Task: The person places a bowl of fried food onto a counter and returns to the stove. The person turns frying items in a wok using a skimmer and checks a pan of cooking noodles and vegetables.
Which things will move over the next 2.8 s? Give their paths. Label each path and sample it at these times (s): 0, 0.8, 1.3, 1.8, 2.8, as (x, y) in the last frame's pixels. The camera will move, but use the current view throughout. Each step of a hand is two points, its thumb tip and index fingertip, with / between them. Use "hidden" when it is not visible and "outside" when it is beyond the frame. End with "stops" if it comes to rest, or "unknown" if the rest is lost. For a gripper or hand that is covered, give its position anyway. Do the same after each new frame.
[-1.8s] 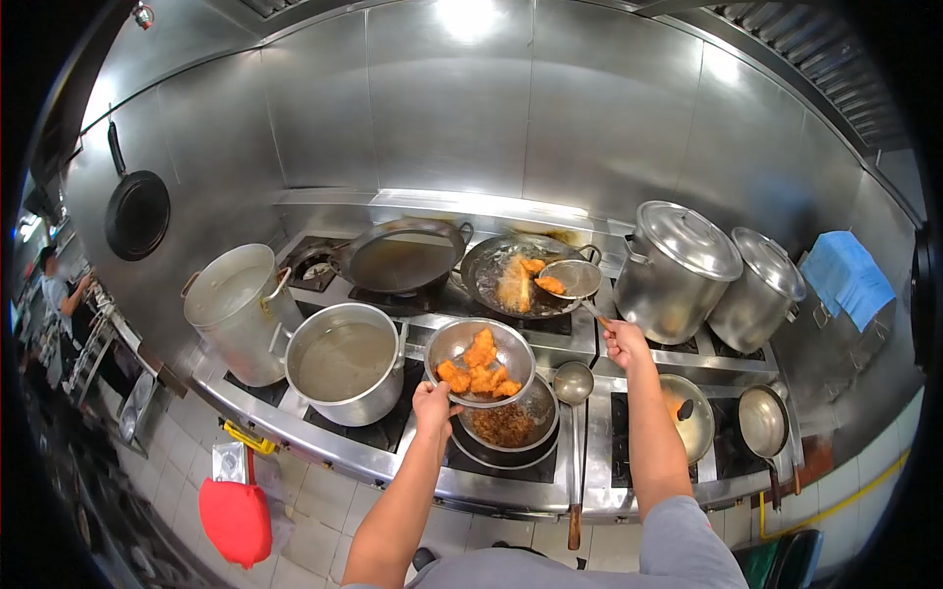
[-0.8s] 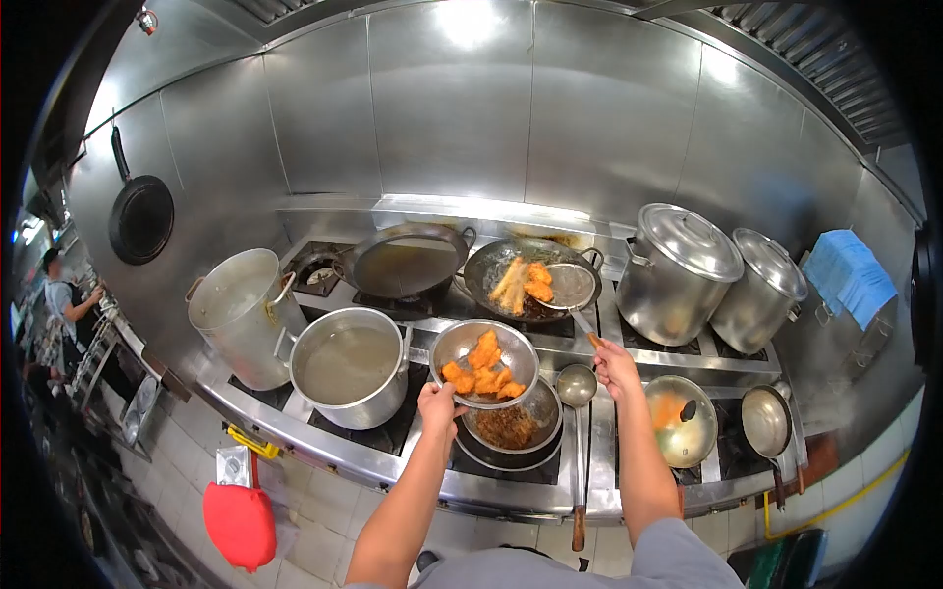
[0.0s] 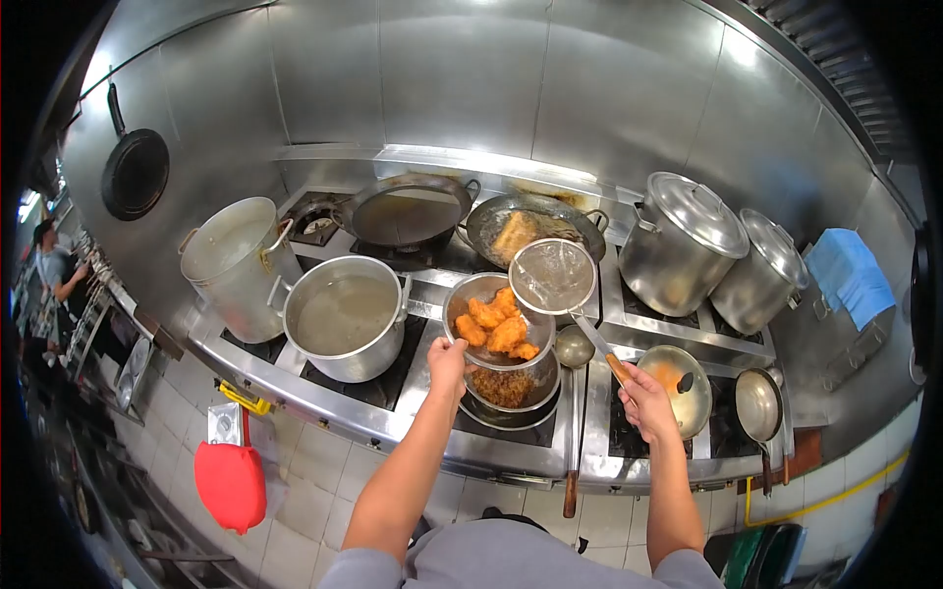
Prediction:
steel bowl of fried food: (497, 322) (427, 397) (365, 446) (319, 454) (286, 458)
mesh skimmer with wooden handle: (557, 286) (559, 244) (548, 245) (589, 232) (533, 291)
left hand: (464, 338)/(457, 341) (388, 428)/(382, 424) (330, 478)/(323, 475) (284, 488)/(278, 478) (252, 489)/(248, 482)
right hand: (628, 379)/(624, 362) (580, 282)/(580, 276) (592, 299)/(591, 289) (603, 278)/(607, 272) (593, 396)/(598, 374)

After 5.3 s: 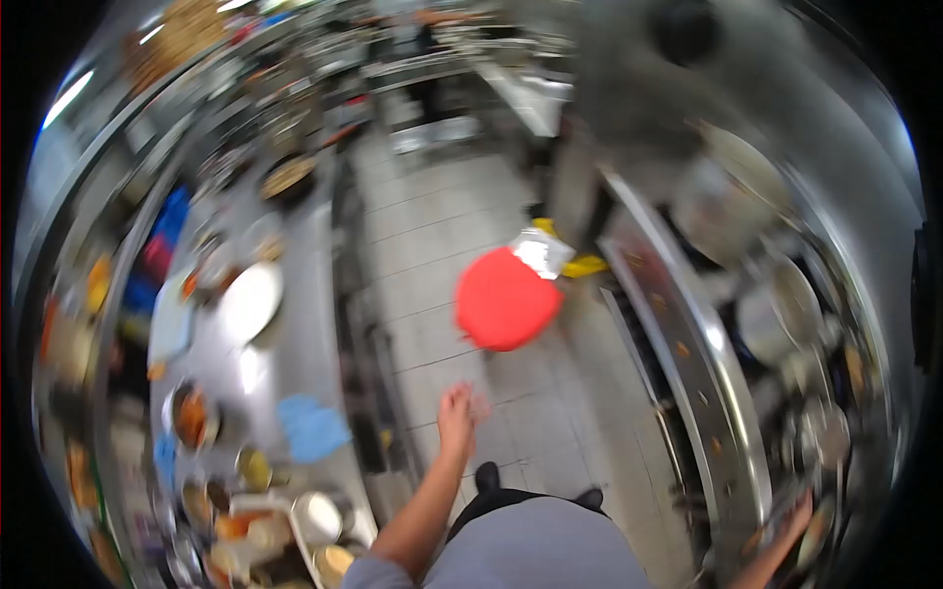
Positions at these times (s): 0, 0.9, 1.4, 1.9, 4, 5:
mesh skimmer with wooden handle: (824, 439) (889, 428) (882, 409) (874, 391) hidden hidden
long golden spring rolls: (850, 363) (850, 363) (857, 364) (866, 365) (887, 364) (887, 364)
left hand: (464, 394)/(464, 389) (638, 476)/(633, 470) unknown
right hand: (804, 491)/(801, 482) (865, 471)/(869, 466) unknown

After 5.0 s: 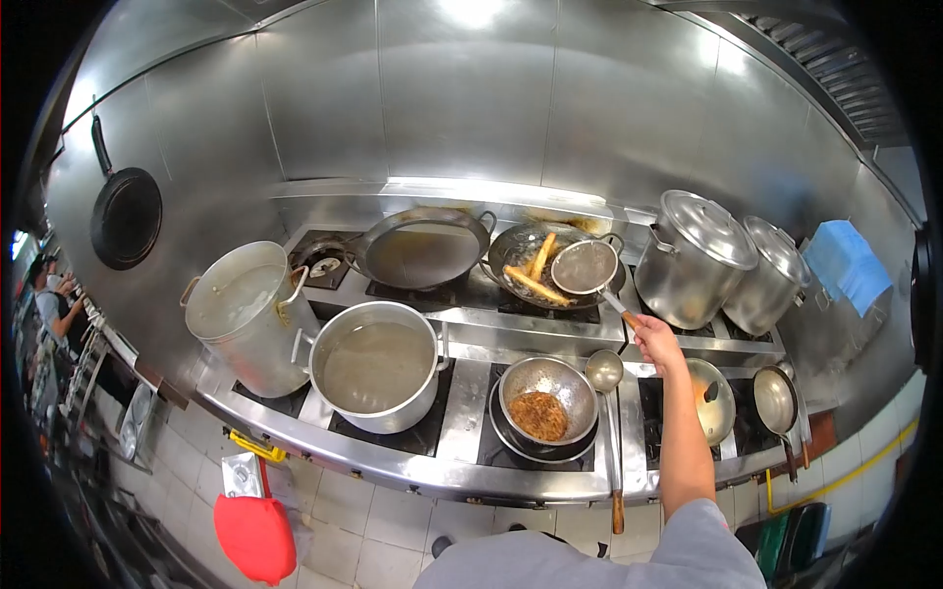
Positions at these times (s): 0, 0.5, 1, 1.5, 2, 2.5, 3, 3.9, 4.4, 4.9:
mesh skimmer with wooden handle: hidden (625, 256) (582, 281) (588, 281) (593, 290) (561, 406) (575, 363) hidden hidden (602, 266)
long golden spring rolls: (536, 271) (536, 271) (545, 271) (541, 269) (541, 269) (541, 269) (541, 269) hidden hidden (555, 265)

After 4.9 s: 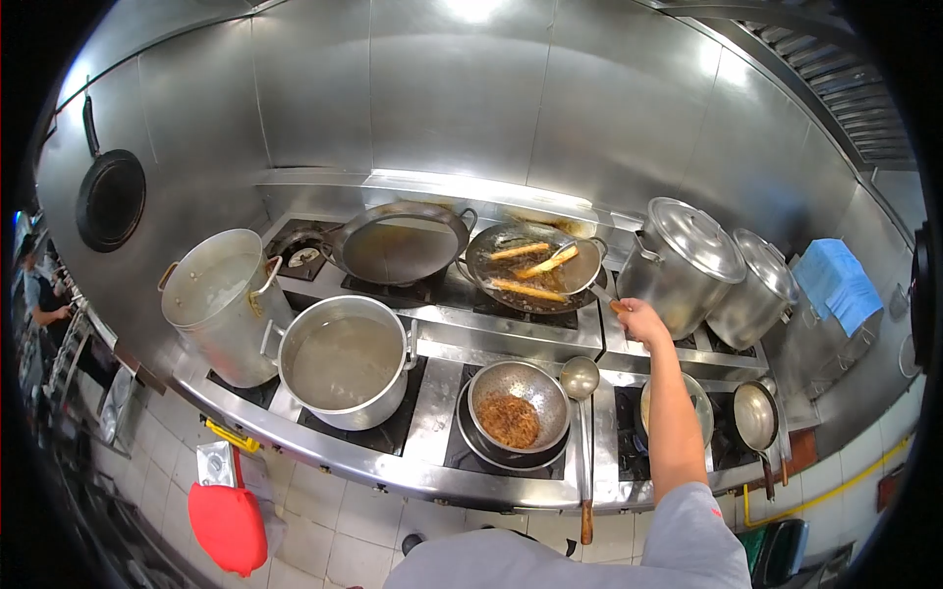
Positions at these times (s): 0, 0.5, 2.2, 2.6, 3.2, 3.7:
mesh skimmer with wooden handle: (581, 271) (592, 272) hidden hidden (574, 286) (544, 289)
right hand: (623, 313)/(620, 299) (652, 295)/(642, 287) unknown

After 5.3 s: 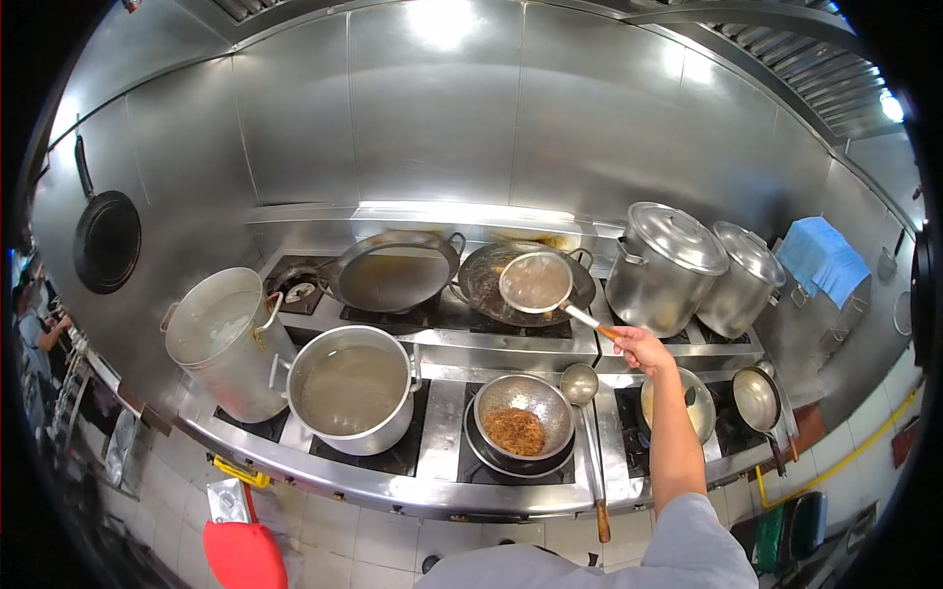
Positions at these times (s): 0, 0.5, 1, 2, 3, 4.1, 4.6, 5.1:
mesh skimmer with wooden handle: hidden (579, 265) (555, 297) (554, 290) (587, 274) (541, 303) (554, 299) (534, 416)

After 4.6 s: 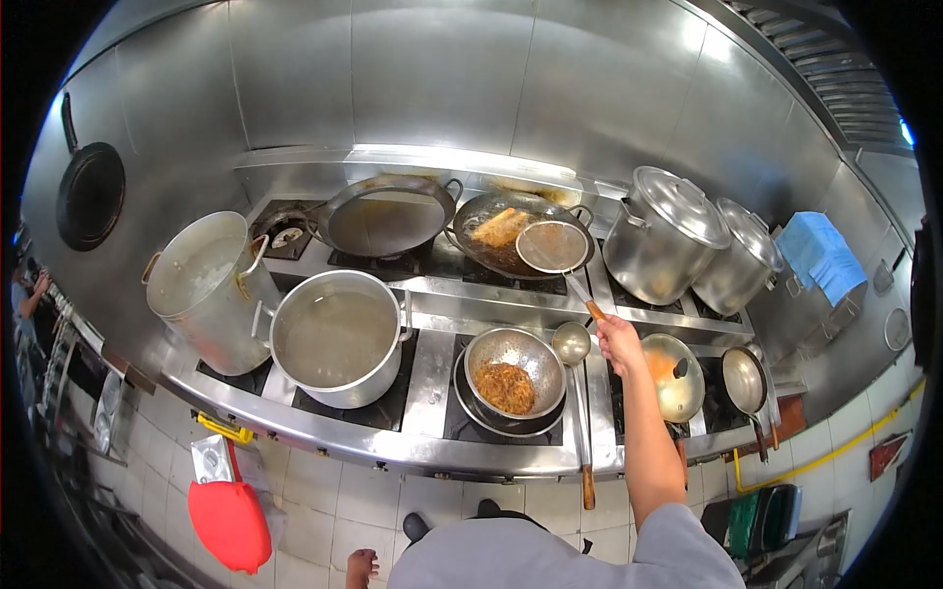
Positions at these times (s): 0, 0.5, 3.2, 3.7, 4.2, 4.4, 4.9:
mesh skimmer with wooden handle: (556, 252) (528, 373) hidden (596, 225) (545, 258) (535, 259) (591, 230)
left hand: (373, 549)/(374, 550) (361, 531)/(362, 531) unknown
right hand: (600, 318)/(596, 316) (595, 468)/(599, 444) unknown

